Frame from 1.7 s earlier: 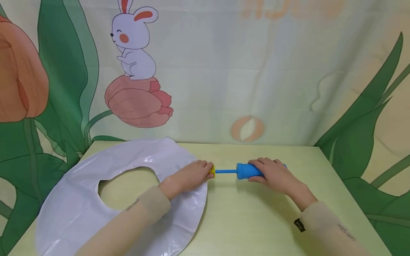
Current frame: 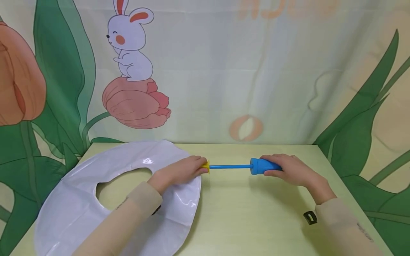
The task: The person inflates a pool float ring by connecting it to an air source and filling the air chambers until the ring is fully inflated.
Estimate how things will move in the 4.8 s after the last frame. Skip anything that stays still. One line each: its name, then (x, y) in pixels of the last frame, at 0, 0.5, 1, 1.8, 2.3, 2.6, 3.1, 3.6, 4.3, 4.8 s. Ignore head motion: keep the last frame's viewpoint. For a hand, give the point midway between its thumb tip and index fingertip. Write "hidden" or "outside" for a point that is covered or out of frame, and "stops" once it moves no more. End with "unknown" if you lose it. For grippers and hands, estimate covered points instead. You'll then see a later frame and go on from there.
white inflatable pool ring: (87, 199) (90, 199) (90, 198) (88, 198) (96, 198) (91, 198) stops
blue hand pump with yellow nozzle: (258, 166) (237, 168) (243, 168) (246, 166) (237, 168) (249, 168) (255, 167) (233, 171) (252, 169) (242, 169)
left hand: (202, 167) (210, 169) (206, 168) (207, 167) (213, 168) (207, 168) (206, 168) (211, 170) (206, 169) (210, 167)
right hand: (252, 162) (229, 164) (236, 163) (238, 162) (230, 164) (243, 163) (249, 163) (225, 166) (245, 164) (234, 163)

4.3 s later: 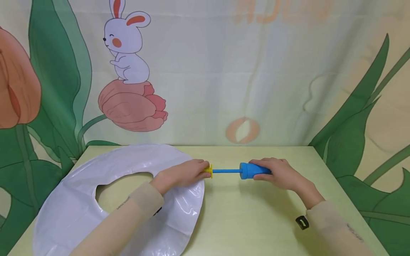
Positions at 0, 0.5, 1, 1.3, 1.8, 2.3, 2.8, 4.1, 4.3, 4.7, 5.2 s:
blue hand pump with yellow nozzle: (249, 171) (239, 170) (235, 169) (250, 167) (247, 165) (230, 168) (249, 168) (233, 168) (241, 168) (254, 164) (232, 166)
left hand: (204, 171) (207, 169) (207, 169) (203, 168) (204, 166) (208, 166) (202, 166) (206, 166) (202, 166) (198, 164) (207, 164)
right hand: (242, 166) (231, 165) (228, 165) (244, 163) (240, 161) (220, 163) (241, 163) (224, 164) (233, 163) (248, 160) (223, 161)

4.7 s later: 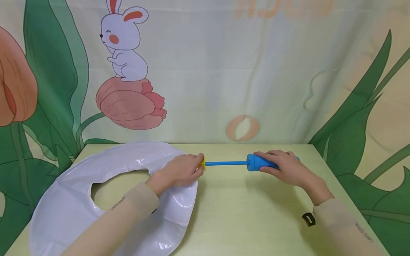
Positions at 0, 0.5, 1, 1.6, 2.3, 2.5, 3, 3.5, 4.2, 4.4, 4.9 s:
blue hand pump with yellow nozzle: (254, 163) (231, 164) (240, 164) (248, 163) (228, 164) (233, 163) (251, 161) (249, 162) (230, 166) (230, 166) (243, 164)
left hand: (197, 162) (206, 162) (199, 162) (197, 162) (206, 162) (203, 162) (197, 161) (199, 163) (207, 164) (207, 164) (201, 163)
right hand: (247, 159) (222, 160) (233, 159) (241, 159) (219, 159) (225, 158) (245, 157) (241, 158) (220, 161) (220, 161) (235, 160)

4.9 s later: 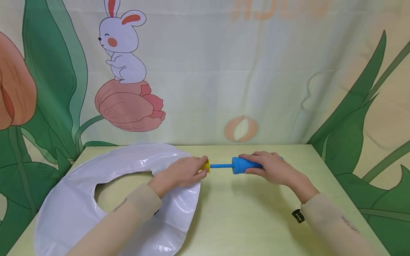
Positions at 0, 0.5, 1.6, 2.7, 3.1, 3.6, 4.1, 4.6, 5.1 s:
blue hand pump with yellow nozzle: (242, 165) (252, 164) (228, 168) (244, 164) (228, 165) (239, 164) (253, 161) (240, 164) (228, 164)
right hand: (234, 161) (245, 160) (219, 164) (236, 160) (219, 160) (230, 160) (246, 157) (231, 159) (220, 159)

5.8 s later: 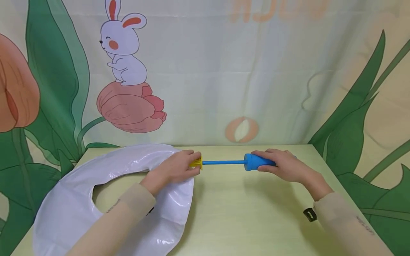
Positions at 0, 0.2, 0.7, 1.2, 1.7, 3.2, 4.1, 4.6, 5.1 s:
white inflatable pool ring: (84, 201) (83, 201) (90, 201) (94, 199) (82, 200) (85, 199) (86, 200) (94, 199) (85, 198)
blue hand pump with yellow nozzle: (251, 161) (251, 162) (235, 164) (234, 164) (248, 164) (241, 163) (239, 164) (231, 163) (248, 161)
left hand: (195, 161) (195, 162) (204, 163) (204, 163) (192, 163) (195, 162) (199, 163) (205, 162) (195, 161)
right hand: (244, 158) (244, 159) (227, 160) (225, 160) (241, 161) (234, 159) (231, 159) (223, 159) (242, 157)

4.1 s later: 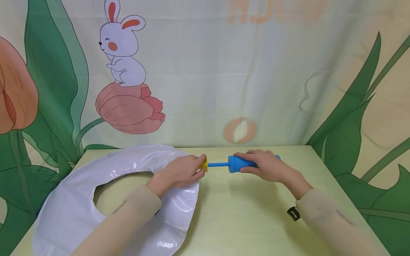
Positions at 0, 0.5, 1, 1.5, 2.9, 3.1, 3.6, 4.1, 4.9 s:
blue hand pump with yellow nozzle: (238, 164) (230, 163) (247, 161) (241, 161) (246, 160) (242, 160) (224, 160) (234, 159) (234, 161)
left hand: (199, 163) (204, 162) (194, 162) (196, 161) (191, 161) (193, 161) (201, 160) (192, 160) (198, 161)
right hand: (230, 160) (222, 159) (241, 157) (234, 158) (239, 156) (234, 157) (214, 156) (227, 156) (225, 156)

